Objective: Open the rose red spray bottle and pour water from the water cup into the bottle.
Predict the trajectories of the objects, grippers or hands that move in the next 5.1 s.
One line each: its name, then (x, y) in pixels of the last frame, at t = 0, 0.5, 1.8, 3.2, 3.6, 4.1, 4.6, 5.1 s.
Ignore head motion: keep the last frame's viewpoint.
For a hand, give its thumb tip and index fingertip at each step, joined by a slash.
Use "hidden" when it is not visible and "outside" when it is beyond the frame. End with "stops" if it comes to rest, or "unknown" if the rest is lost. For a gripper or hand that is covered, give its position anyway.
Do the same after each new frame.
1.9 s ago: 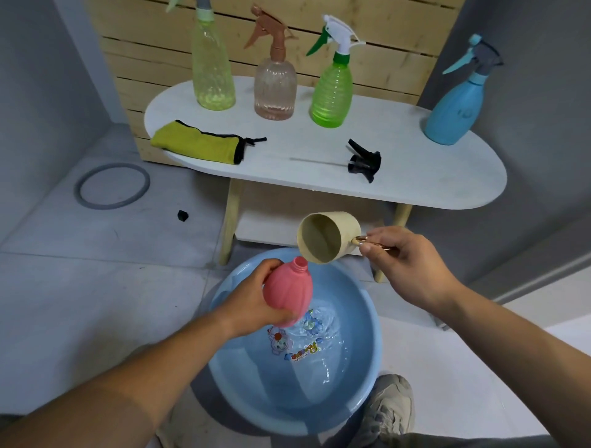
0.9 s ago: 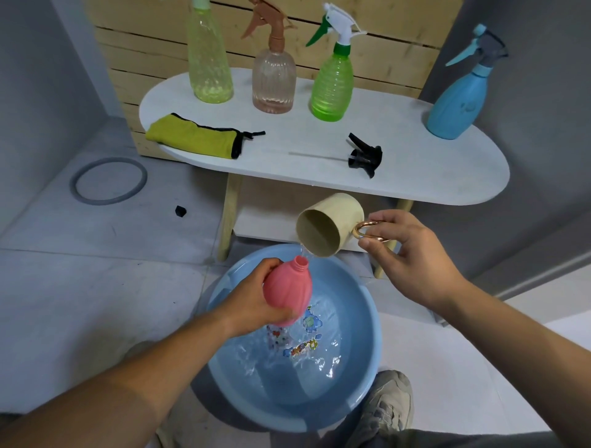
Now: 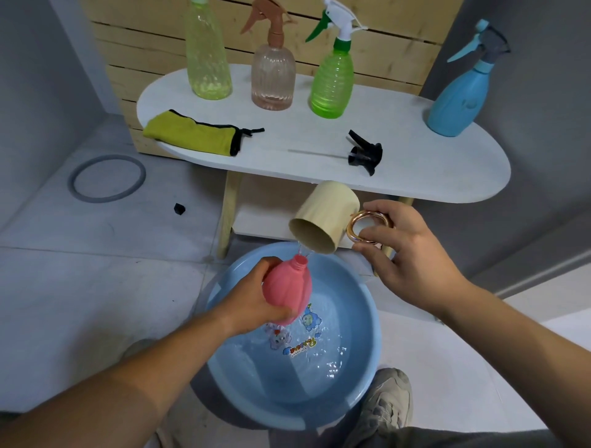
rose red spray bottle: (288, 289) (285, 289) (263, 297) (289, 263) (294, 264) stops
beige cup with gold ring handle: (325, 217) (315, 224) (302, 292) (339, 206) (343, 201) (346, 199) stops
left hand: (295, 315)/(286, 265) (292, 313)/(282, 266) (273, 317)/(261, 274) (298, 289)/(289, 236) (306, 290)/(297, 236) stops
right hand: (358, 244)/(359, 242) (345, 251)/(344, 249) (312, 311)/(315, 306) (384, 215)/(383, 240) (385, 208)/(378, 221) (386, 209)/(383, 225) (386, 211)/(383, 223) (381, 214)/(375, 219)

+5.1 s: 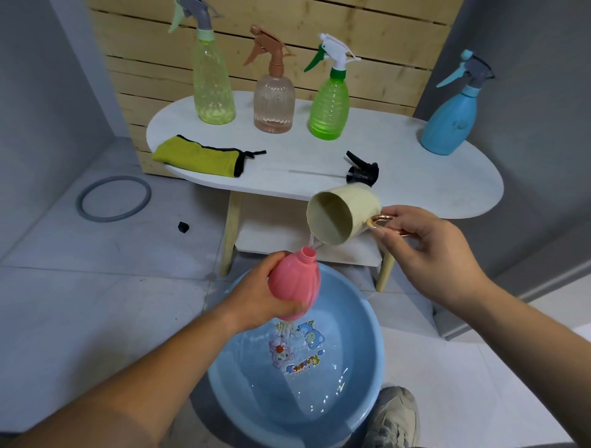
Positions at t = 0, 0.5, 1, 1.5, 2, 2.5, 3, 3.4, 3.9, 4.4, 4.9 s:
rose red spray bottle: (295, 283) (295, 284) (295, 286) (290, 285) (276, 293) (267, 296) (267, 295) (268, 292) (278, 286) (278, 288) (285, 293)
beige cup with gold ring handle: (343, 213) (341, 209) (336, 208) (327, 225) (318, 304) (312, 307) (306, 310) (302, 299) (324, 260) (336, 222) (332, 221)
left hand: (307, 307)/(297, 255) (307, 310)/(298, 258) (307, 312)/(297, 258) (302, 310)/(292, 260) (286, 316)/(276, 270) (274, 314)/(265, 275) (274, 314)/(265, 274) (276, 311)/(263, 268) (288, 311)/(277, 260) (290, 316)/(283, 254) (299, 320)/(287, 261)
right hand: (377, 231)/(372, 236) (375, 235)/(371, 239) (370, 242)/(373, 244) (358, 243)/(352, 247) (324, 299)/(343, 316) (317, 318)/(320, 324) (314, 332)/(316, 335) (318, 307)/(320, 317) (362, 269)/(357, 284) (390, 239)/(375, 244) (381, 235)/(370, 233)

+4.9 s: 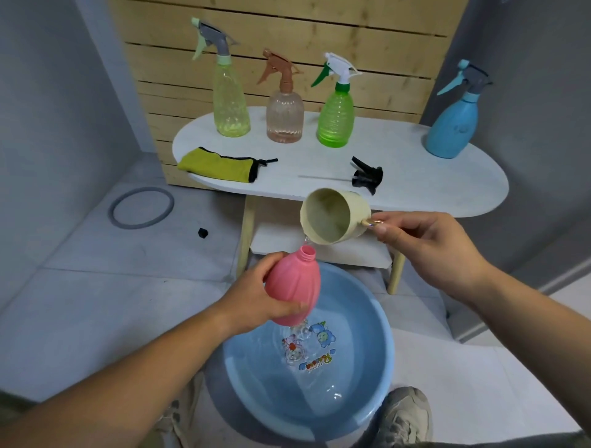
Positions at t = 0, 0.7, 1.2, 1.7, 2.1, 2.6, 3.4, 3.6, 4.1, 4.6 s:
rose red spray bottle: (295, 285) (293, 281) (293, 283) (293, 285) (293, 287) (293, 288) (270, 303) stops
beige cup with gold ring handle: (334, 216) (335, 210) (335, 206) (336, 201) (331, 202) (321, 209) (310, 308) (309, 309) (308, 308) (303, 315)
left hand: (307, 308)/(296, 256) (306, 304)/(294, 251) (306, 305)/(293, 254) (305, 306)/(292, 257) (305, 308)/(291, 258) (306, 309)/(292, 258) (280, 321)/(269, 279) (280, 326)/(268, 285) stops
right hand: (378, 227)/(369, 227) (375, 226)/(371, 227) (373, 229)/(371, 228) (372, 229)/(369, 232) (367, 237)/(368, 237) (358, 244)/(361, 242) (319, 313)/(330, 321) (320, 325)/(325, 326) (318, 337)/(320, 333) (315, 345)/(316, 342)

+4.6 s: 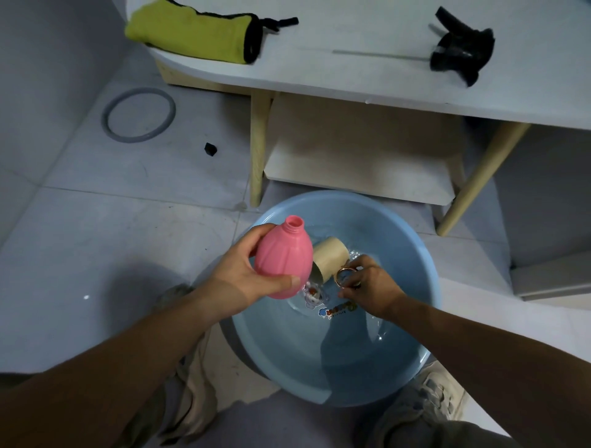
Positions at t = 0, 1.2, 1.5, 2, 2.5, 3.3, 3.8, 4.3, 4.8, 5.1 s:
rose red spray bottle: (284, 258) (313, 243) (316, 239) (317, 239) (315, 239) (315, 242) (315, 244) (312, 246) (310, 245) (304, 246)
beige cup with gold ring handle: (328, 259) (399, 149) (405, 126) (406, 128) (413, 120) (413, 102) (402, 108) (391, 108) (390, 148) (377, 248)
left hand: (297, 283)/(282, 226) (330, 287)/(313, 195) (333, 275)/(310, 193) (333, 269)/(312, 193) (333, 270)/(312, 192) (334, 273)/(314, 199) (336, 275)/(316, 198) (333, 285)/(314, 198) (331, 279)/(310, 201) (326, 284)/(306, 201)
right hand: (339, 294)/(341, 291) (533, 165)/(484, 193) (540, 150)/(494, 158) (529, 152)/(490, 154) (533, 151)/(498, 153) (520, 156)/(497, 144) (499, 169)/(477, 158) (481, 187)/(474, 177) (468, 161)/(462, 173) (407, 224)/(412, 245)

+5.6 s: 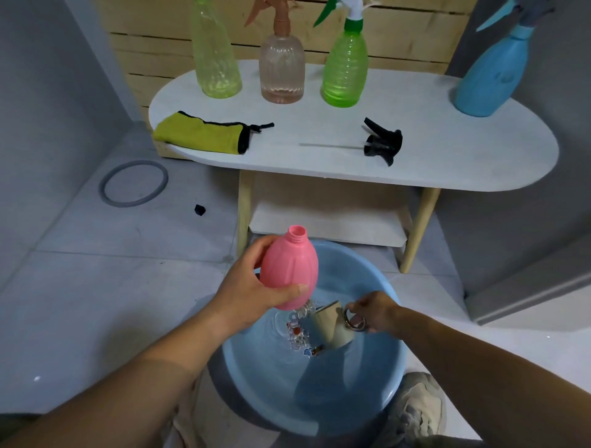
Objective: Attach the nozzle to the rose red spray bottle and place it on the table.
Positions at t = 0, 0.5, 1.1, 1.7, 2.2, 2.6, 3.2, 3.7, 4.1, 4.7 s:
rose red spray bottle: (290, 267) (295, 250) (303, 125) (308, 117) (316, 115) (320, 114) stops
beige cup with gold ring handle: (332, 325) (312, 309) (312, 309) (312, 309) (312, 309) hidden hidden hidden hidden hidden
black spray nozzle with tube: (383, 142) (383, 142) (383, 142) (382, 141) (377, 133) (410, 68) outside outside outside (325, 25)
left hand: (305, 292)/(288, 239) (310, 277)/(292, 221) (324, 144)/(297, 87) (327, 132)/(303, 89) (334, 133)/(311, 87) (336, 132)/(314, 81) (344, 121)/(318, 72) (341, 126)/(319, 77) (337, 119)/(317, 74) (338, 121)/(316, 78)
right hand: (348, 305)/(353, 313) (354, 261)/(356, 271) (386, 98)/(397, 114) (368, 127)/(379, 126) (355, 136)/(385, 123) (397, 62)/(421, 52) outside outside (347, 0)/outside (331, 67)/(326, 11)

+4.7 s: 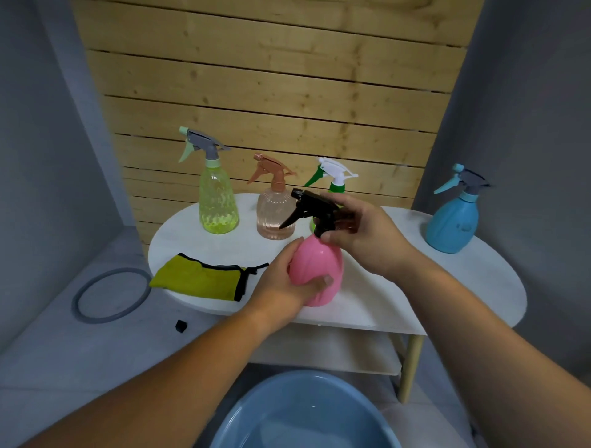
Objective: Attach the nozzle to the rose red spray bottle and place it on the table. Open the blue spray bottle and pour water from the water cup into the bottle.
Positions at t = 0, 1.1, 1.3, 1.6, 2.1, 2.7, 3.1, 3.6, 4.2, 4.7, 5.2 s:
rose red spray bottle: (317, 268) (327, 267) (326, 267) (325, 267) (328, 268) (329, 268) (330, 267) (334, 270) (393, 222) (395, 219) (397, 218)
black spray nozzle with tube: (319, 211) (330, 207) (330, 208) (330, 207) (333, 205) (332, 209) (332, 209) (337, 213) (397, 171) stops
left hand: (331, 278)/(309, 237) (348, 282)/(321, 233) (346, 283)/(318, 237) (346, 283)/(315, 232) (350, 289)/(319, 238) (346, 285)/(316, 237) (350, 284)/(321, 241) (337, 299)/(328, 248) (389, 243)/(383, 211) (393, 239)/(385, 207) (402, 236)/(382, 222)
right hand: (324, 238)/(318, 198) (330, 235)/(329, 220) (330, 236)/(329, 221) (329, 237)/(330, 220) (326, 238)/(332, 220) (332, 233)/(332, 219) (330, 232)/(332, 218) (342, 258)/(337, 248) (409, 207)/(399, 204) (413, 208)/(401, 200) (451, 206)/(444, 212)

